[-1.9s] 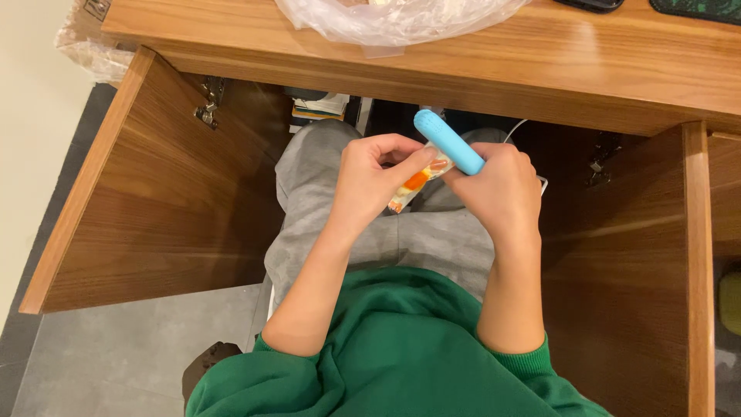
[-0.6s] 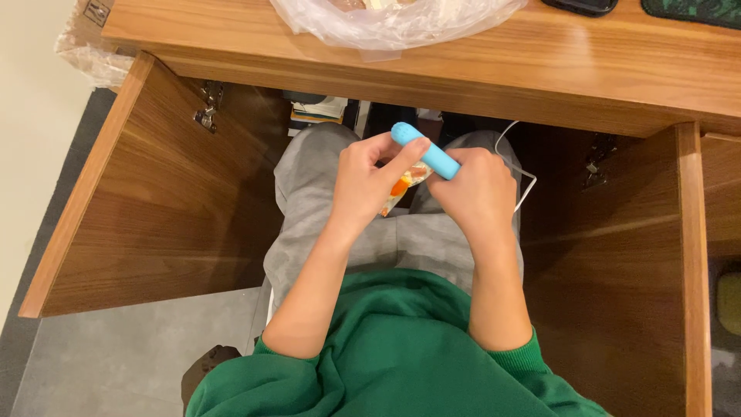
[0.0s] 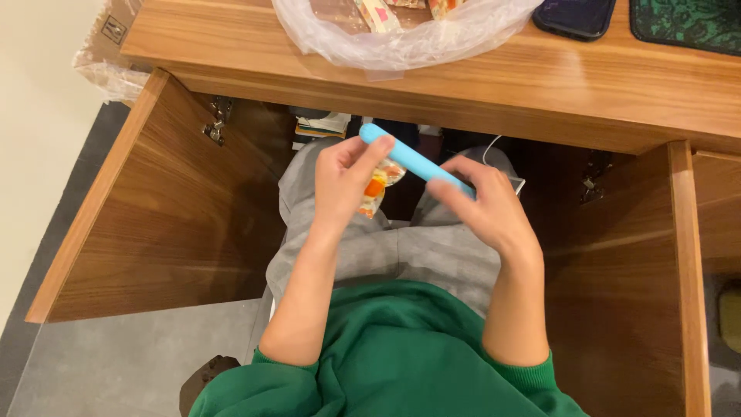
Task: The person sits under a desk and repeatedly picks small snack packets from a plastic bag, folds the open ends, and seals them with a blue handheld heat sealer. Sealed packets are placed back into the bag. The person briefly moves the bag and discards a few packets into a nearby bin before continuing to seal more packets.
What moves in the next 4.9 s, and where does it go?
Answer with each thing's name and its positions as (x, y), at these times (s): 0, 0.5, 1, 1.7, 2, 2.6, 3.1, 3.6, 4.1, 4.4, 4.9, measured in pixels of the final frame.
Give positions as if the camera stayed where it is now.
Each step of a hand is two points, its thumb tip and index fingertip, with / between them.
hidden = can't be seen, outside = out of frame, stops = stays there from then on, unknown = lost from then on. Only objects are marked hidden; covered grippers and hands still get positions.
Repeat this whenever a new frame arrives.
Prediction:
blue handheld heat sealer: (417, 162) (424, 166) (424, 165) (421, 164) (431, 156) (475, 146) (478, 145) (476, 146) (481, 145) (485, 144) (480, 139)
small orange and white snack packet: (376, 188) (392, 194) (392, 195) (389, 194) (397, 190) (400, 182) (370, 179) (230, 51) outside stops
small orange and white snack packet: (377, 14) (377, 14) (377, 14) (377, 14) (377, 14) (377, 14) (377, 14) (377, 14) (365, 9) (357, 7) (343, 2)
left hand: (392, 145)/(392, 153) (418, 154)/(413, 164) (413, 152)/(412, 161) (416, 152)/(413, 159) (426, 171)/(417, 157) (411, 174)/(408, 147) (389, 146)/(394, 136) (230, 6)/(240, 20) outside (395, 7)/outside (346, 19)/outside
right hand: (437, 179)/(439, 190) (456, 150)/(438, 197) (460, 153)/(440, 197) (459, 151)/(440, 198) (470, 148)/(450, 193) (518, 133)/(458, 169) (520, 129)/(456, 168) (518, 131)/(460, 172) (530, 129)/(462, 173) (533, 130)/(466, 173) (526, 132)/(458, 154)

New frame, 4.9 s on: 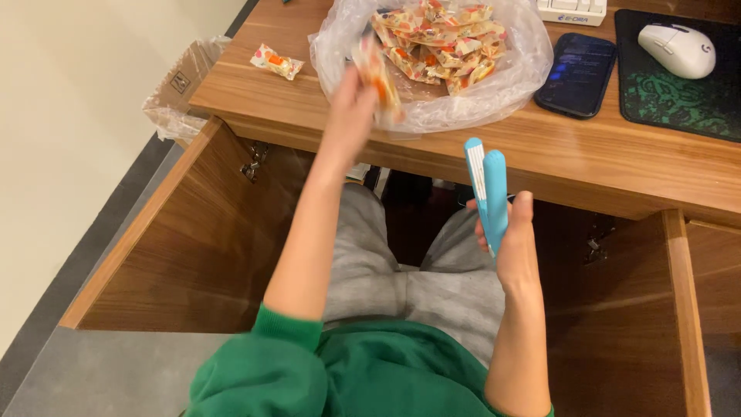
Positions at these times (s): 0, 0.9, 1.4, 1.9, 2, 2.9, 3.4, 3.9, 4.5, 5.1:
blue handheld heat sealer: (487, 195) (523, 193) (477, 194) (448, 206) (449, 206) (449, 206) (441, 213) stops
small orange and white snack packet: (377, 79) (434, 221) (420, 221) (421, 237) (421, 237) (421, 235) (412, 243) stops
left hand: (378, 90)/(384, 76) (440, 209)/(439, 205) (431, 205)/(425, 203) (435, 218)/(433, 216) (435, 219)/(433, 217) (437, 218)/(434, 212) (426, 207)/(425, 209) (420, 205)/(423, 214) stops
right hand: (527, 192)/(467, 207) (450, 208)/(476, 188) (503, 194)/(455, 203) (483, 193)/(453, 242) (483, 193)/(455, 242) (490, 198)/(457, 242) (479, 201)/(455, 248) stops

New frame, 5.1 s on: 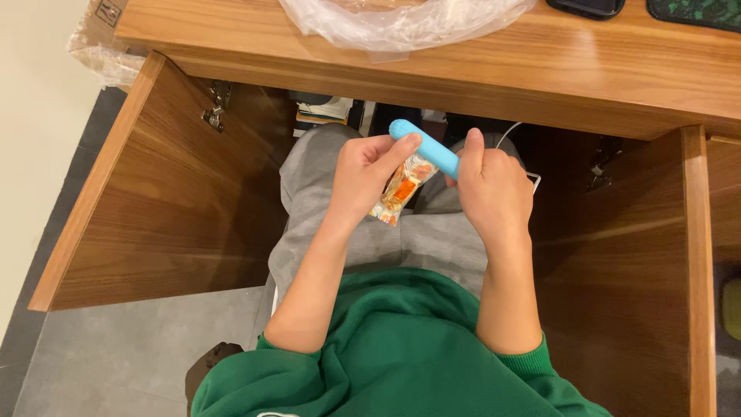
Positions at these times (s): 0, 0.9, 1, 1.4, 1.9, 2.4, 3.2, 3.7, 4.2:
left hand: (413, 142)/(414, 158) (424, 146)/(390, 184) (424, 146)/(389, 184) (423, 147)/(389, 184) (421, 148)/(389, 185) (423, 147)/(388, 183) (422, 146)/(390, 183) (422, 146)/(390, 184) (433, 169)/(425, 148)
right hand: (477, 134)/(451, 190) (461, 140)/(442, 198) (461, 140)/(441, 197) (460, 140)/(441, 196) (461, 139)/(443, 195) (459, 139)/(442, 195) (459, 139)/(441, 196) (460, 139)/(439, 194) (484, 134)/(457, 189)

